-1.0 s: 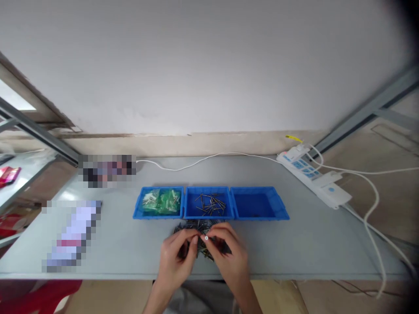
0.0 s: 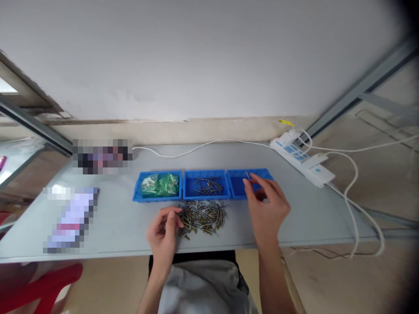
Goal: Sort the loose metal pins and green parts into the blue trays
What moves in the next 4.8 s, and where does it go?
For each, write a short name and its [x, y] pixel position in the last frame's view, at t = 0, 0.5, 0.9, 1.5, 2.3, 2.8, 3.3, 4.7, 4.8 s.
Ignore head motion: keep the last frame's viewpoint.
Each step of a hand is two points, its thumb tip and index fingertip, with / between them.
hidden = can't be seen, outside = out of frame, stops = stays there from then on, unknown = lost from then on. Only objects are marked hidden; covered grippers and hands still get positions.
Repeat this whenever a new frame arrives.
brass-tipped metal pin: hidden hidden [197, 225] [199, 207] [200, 209] [209, 182] hidden hidden hidden
left hand: [173, 210]/[179, 213] [170, 212]/[178, 214] [172, 209]/[180, 213] [194, 204]/[201, 205] [195, 211]/[200, 211] [184, 208]/[189, 207] stops
right hand: [248, 181]/[250, 177] [200, 226]/[197, 225] [201, 222]/[203, 229] [202, 206]/[201, 212] [205, 211]/[198, 206] [214, 187]/[210, 184] [208, 234]/[207, 233] [212, 234]/[212, 238] [215, 233]/[214, 237]

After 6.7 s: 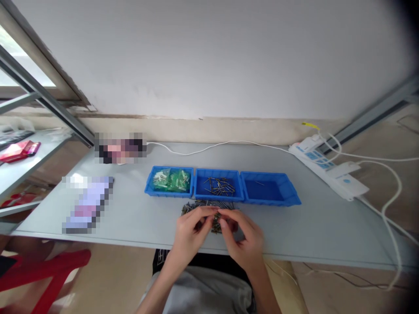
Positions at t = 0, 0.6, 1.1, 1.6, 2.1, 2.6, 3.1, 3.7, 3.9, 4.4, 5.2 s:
brass-tipped metal pin: [217, 213] [216, 215] [215, 213] [220, 201] hidden hidden hidden hidden hidden hidden hidden
brass-tipped metal pin: hidden hidden hidden hidden hidden [226, 233] [232, 227] [222, 218] [218, 217] stops
left hand: [211, 215]/[218, 215] [210, 215]/[214, 218] [209, 214]/[214, 216] [205, 209]/[209, 206] [196, 206]/[200, 205] [197, 206]/[200, 206] [199, 207]/[203, 207] [213, 218]/[217, 218] [213, 217]/[216, 220] stops
right hand: [224, 220]/[218, 213] [220, 220]/[216, 213] [219, 219]/[215, 212] [225, 202]/[223, 200] [224, 232]/[222, 232] [229, 233]/[231, 241] [240, 228]/[242, 235] [230, 217]/[229, 222] [221, 214]/[220, 221] [219, 220]/[217, 223] [220, 220]/[216, 218]

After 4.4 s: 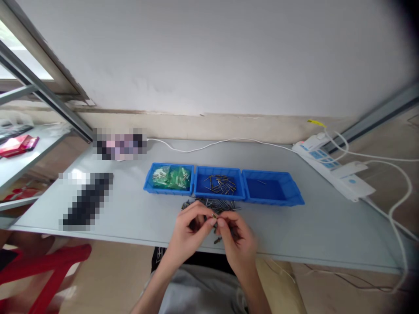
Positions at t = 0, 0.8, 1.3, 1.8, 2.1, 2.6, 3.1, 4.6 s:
brass-tipped metal pin: [216, 217] [217, 215] [216, 215] [214, 214] [224, 184] hidden hidden hidden
brass-tipped metal pin: [217, 240] [217, 240] [217, 240] [217, 240] [217, 240] [217, 236] [219, 216] [217, 213]
left hand: [214, 218]/[215, 220] [211, 217]/[214, 219] [211, 215]/[213, 218] [211, 216]/[212, 217] [202, 207]/[204, 204] [198, 207]/[205, 211] [212, 214]/[217, 213] [211, 214]/[216, 215]
right hand: [219, 219]/[217, 222] [221, 219]/[216, 217] [220, 220]/[217, 215] [217, 218]/[215, 216] [228, 189]/[229, 188] [221, 238]/[218, 240] [227, 221]/[225, 224] [222, 216]/[220, 212]

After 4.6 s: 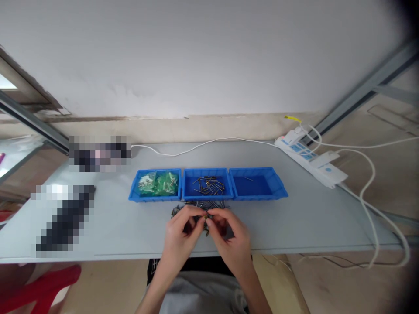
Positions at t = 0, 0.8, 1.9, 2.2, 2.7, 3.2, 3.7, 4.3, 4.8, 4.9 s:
brass-tipped metal pin: hidden hidden [207, 230] [203, 217] [206, 217] [206, 215] [205, 217] hidden hidden hidden
left hand: [200, 217]/[205, 217] [187, 208]/[192, 208] [191, 210]/[198, 211] [200, 218]/[207, 213] [201, 219]/[205, 219] [200, 217]/[203, 219] [201, 217]/[203, 220] [186, 209]/[191, 210] stops
right hand: [211, 218]/[208, 214] [215, 228]/[210, 225] [214, 231]/[210, 231] [207, 219]/[206, 220] [209, 219]/[206, 219] [211, 218]/[206, 217] [207, 219]/[205, 217] [217, 221]/[214, 215] [219, 224]/[219, 231] [219, 226]/[218, 231]

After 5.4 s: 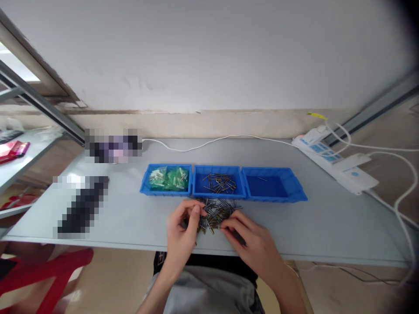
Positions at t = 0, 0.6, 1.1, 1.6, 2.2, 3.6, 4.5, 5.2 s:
brass-tipped metal pin: [219, 227] [219, 215] [216, 213] [218, 211] [256, 179] [220, 212] hidden hidden
left hand: [197, 204]/[202, 208] [218, 218]/[219, 215] [214, 211]/[215, 211] [209, 210]/[211, 208] [197, 184]/[196, 185] [217, 212]/[220, 214] [185, 197]/[190, 199] [197, 202]/[203, 205]
right hand: [226, 226]/[222, 232] [223, 218]/[221, 221] [220, 219]/[217, 217] [225, 216]/[222, 213] [265, 177]/[253, 178] [223, 216]/[220, 210] [230, 225]/[228, 222] [225, 215]/[225, 218]

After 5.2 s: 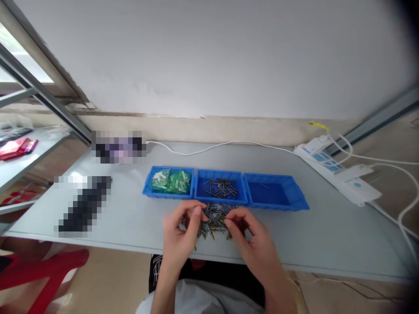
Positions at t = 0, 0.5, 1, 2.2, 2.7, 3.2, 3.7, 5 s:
brass-tipped metal pin: [222, 222] [213, 216] [215, 213] [215, 210] hidden hidden hidden hidden
brass-tipped metal pin: hidden hidden hidden hidden [194, 244] [194, 245] [196, 236] [216, 212]
left hand: [199, 206]/[205, 209] [209, 217]/[214, 218] [210, 214]/[215, 217] [208, 211]/[209, 213] [180, 198]/[182, 197] [175, 202]/[180, 210] [184, 207]/[189, 211] [211, 214]/[213, 217]
right hand: [227, 220]/[226, 223] [214, 219]/[215, 222] [217, 215]/[214, 217] [216, 211]/[213, 211] [230, 194]/[229, 186] [198, 246]/[196, 250] [206, 239]/[202, 243] [220, 213]/[215, 215]

